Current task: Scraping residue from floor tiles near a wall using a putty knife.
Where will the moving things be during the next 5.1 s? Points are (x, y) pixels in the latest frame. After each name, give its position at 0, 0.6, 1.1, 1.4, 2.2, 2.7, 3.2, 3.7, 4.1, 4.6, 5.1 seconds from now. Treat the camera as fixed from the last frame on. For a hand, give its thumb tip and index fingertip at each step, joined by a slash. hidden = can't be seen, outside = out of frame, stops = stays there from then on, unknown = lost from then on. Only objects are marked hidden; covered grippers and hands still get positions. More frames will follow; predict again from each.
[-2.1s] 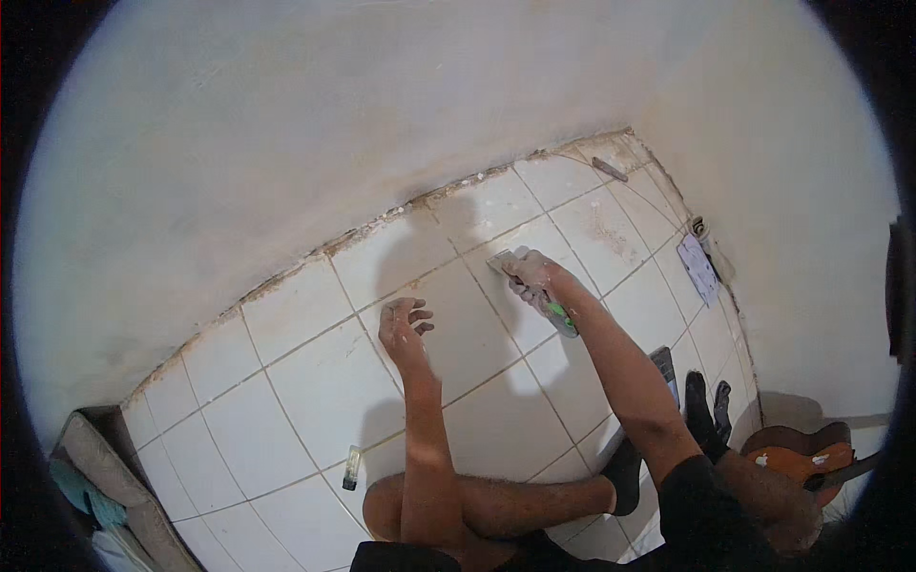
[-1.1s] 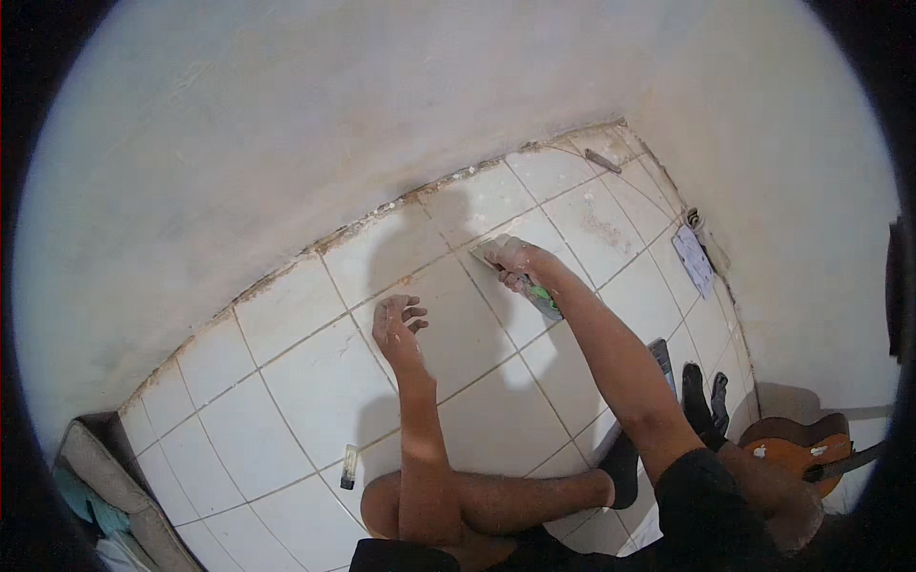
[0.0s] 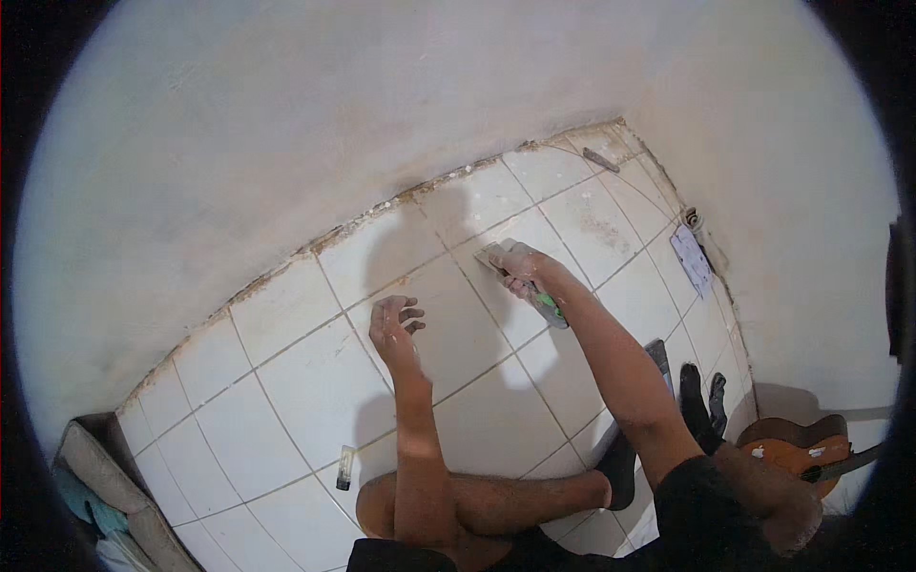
green-handled putty knife: (521, 285) (520, 281) (521, 279) (519, 278) (523, 277) (522, 279) (535, 286) (529, 266) (538, 286) (534, 263) (514, 268)
right hand: (492, 259)/(503, 271) (491, 249)/(503, 262) (489, 255)/(502, 263) (492, 249)/(503, 259) (491, 251)/(501, 261) (493, 252)/(502, 265) (502, 257)/(511, 270) (498, 240)/(504, 251) (513, 252)/(518, 270) (511, 234)/(521, 245) (499, 239)/(504, 244)

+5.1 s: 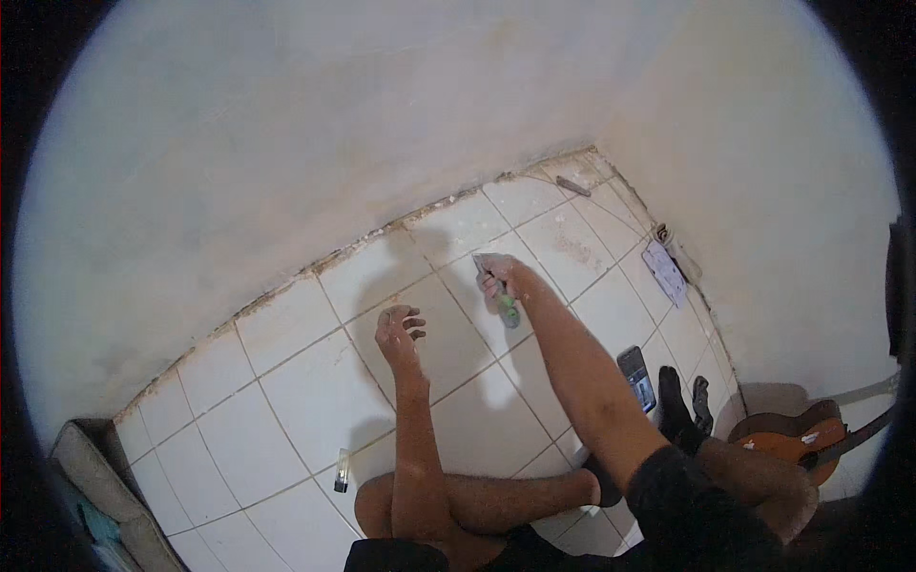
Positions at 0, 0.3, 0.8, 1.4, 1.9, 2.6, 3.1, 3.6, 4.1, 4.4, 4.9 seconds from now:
green-handled putty knife: (495, 287) (485, 286) (487, 278) (523, 305) (563, 296) (536, 259) (517, 281) (510, 241) (503, 261) (503, 273) (486, 263)
right hand: (481, 262)/(485, 265) (478, 256)/(478, 262) (481, 250)/(482, 255) (500, 283)/(513, 294) (545, 293)/(563, 279) (519, 258)/(525, 243) (512, 275)/(509, 260) (510, 241)/(503, 226) (497, 255)/(490, 241) (496, 264)/(489, 252) (483, 260)/(479, 252)

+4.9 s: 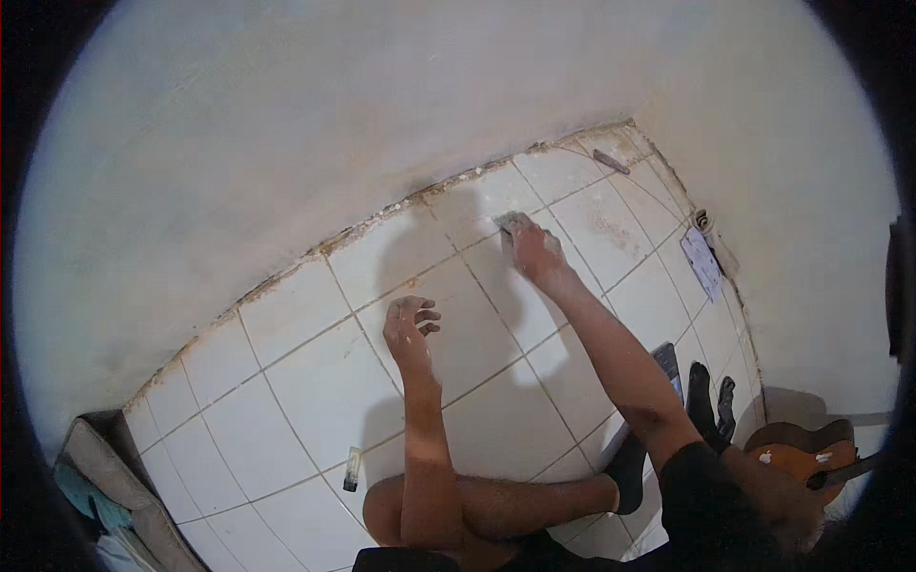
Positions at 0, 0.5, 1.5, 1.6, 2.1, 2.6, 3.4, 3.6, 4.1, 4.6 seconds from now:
green-handled putty knife: (515, 243) (497, 241) (466, 243) (466, 223) (542, 264) (536, 255) (539, 252) (539, 249) (537, 235) (549, 252)
right hand: (512, 240)/(508, 231) (497, 244)/(493, 238) (456, 241)/(459, 235) (461, 226)/(463, 220) (536, 259)/(530, 242) (538, 259)/(534, 251) (534, 245)/(533, 239) (530, 243)/(538, 241) (532, 230)/(534, 228) (551, 258)/(554, 246)

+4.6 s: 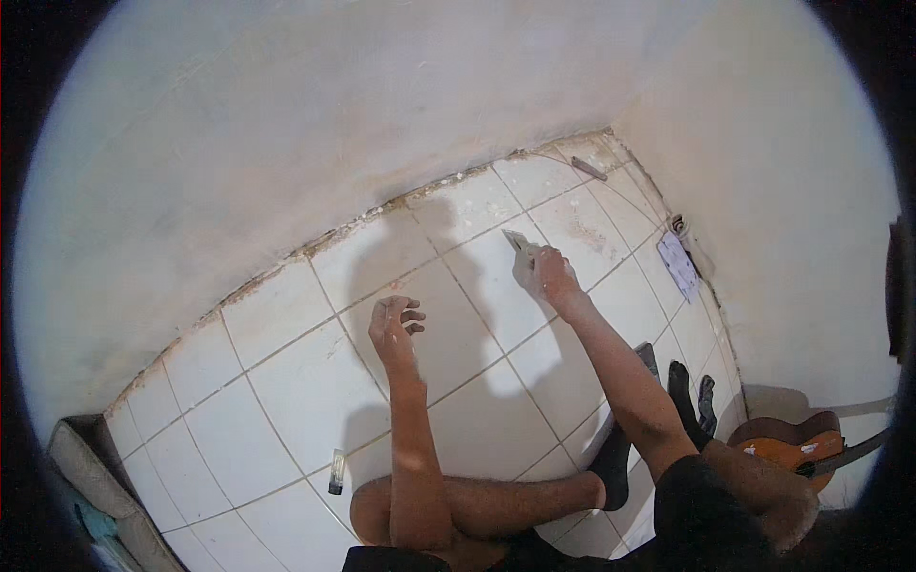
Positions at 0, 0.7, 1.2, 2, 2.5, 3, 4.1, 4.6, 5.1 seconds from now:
green-handled putty knife: (528, 256) (523, 250) (521, 245) (520, 249) (523, 241) (524, 245) (494, 265) (483, 244) (487, 252)
right hand: (530, 262)/(532, 250) (510, 242)/(517, 240) (511, 237)/(513, 230) (511, 248)/(510, 235) (512, 237)/(515, 226) (517, 241)/(521, 228) (486, 264)/(492, 247) (472, 239)/(479, 226) (475, 247)/(483, 238)

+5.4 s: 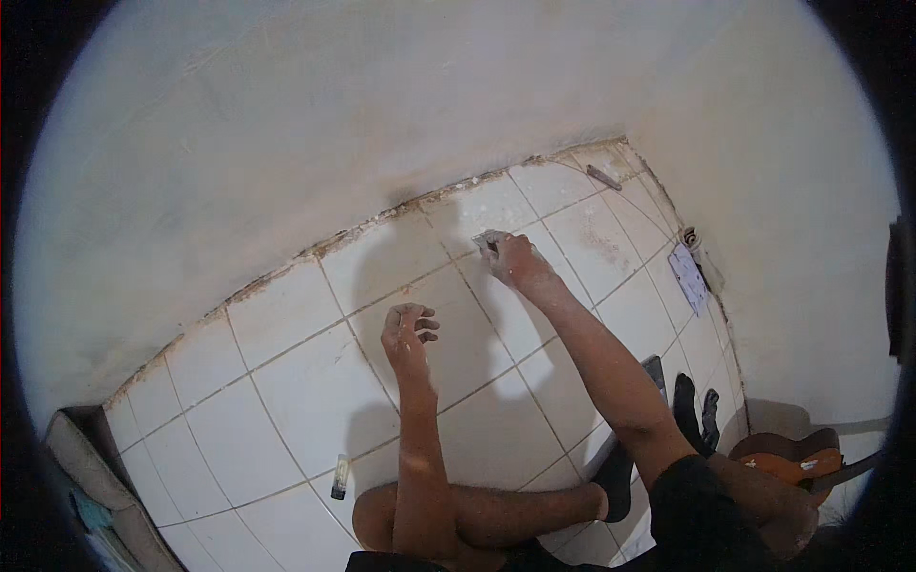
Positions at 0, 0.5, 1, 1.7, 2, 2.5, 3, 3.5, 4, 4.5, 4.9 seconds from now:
green-handled putty knife: (497, 253) (495, 248) (484, 228) (493, 244) (486, 237) (485, 244) (479, 251) (472, 236) (471, 232) (467, 221) (475, 241)
right hand: (486, 248)/(494, 242) (481, 245)/(490, 239) (476, 229)/(484, 221) (480, 241)/(489, 233) (479, 236)/(484, 230) (474, 244)/(480, 235) (469, 259)/(479, 244) (462, 236)/(471, 228) (459, 229)/(473, 222) (453, 220)/(469, 213) (462, 239)/(472, 234)

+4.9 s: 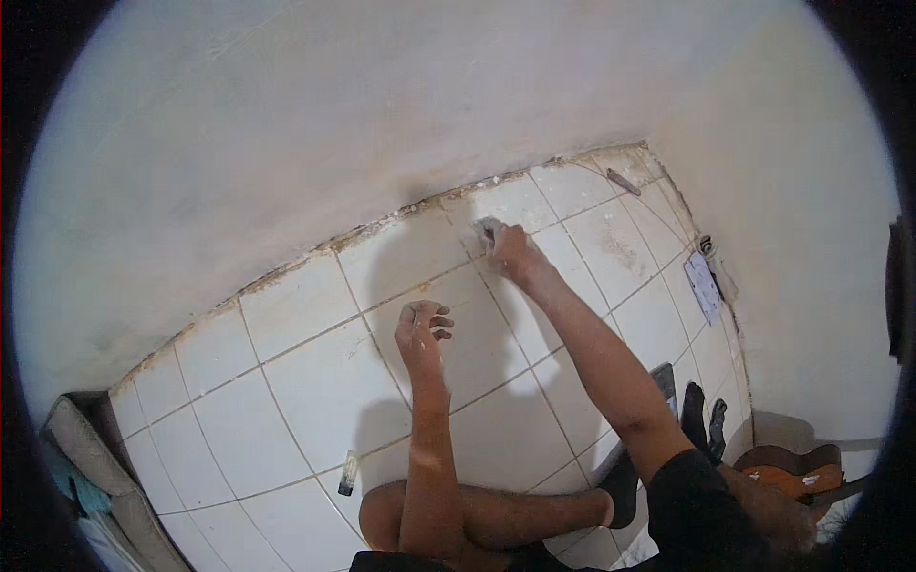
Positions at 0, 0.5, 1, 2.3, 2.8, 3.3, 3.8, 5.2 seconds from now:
green-handled putty knife: (494, 240) (499, 232) (492, 232) (469, 231) (518, 297) (562, 353) (535, 264) (544, 235)
left hand: (428, 302)/(436, 306) (428, 304)/(435, 308) (430, 304)/(437, 308) (394, 308)/(403, 307) (329, 322)/(335, 318) (359, 313)/(363, 311) (368, 310)/(377, 311) (382, 310)/(391, 309)
right hand: (481, 238)/(491, 233) (486, 229)/(490, 222) (480, 234)/(488, 224) (474, 239)/(475, 233) (516, 302)/(515, 282) (555, 352)/(552, 336) (528, 258)/(535, 257) (530, 220)/(530, 219)

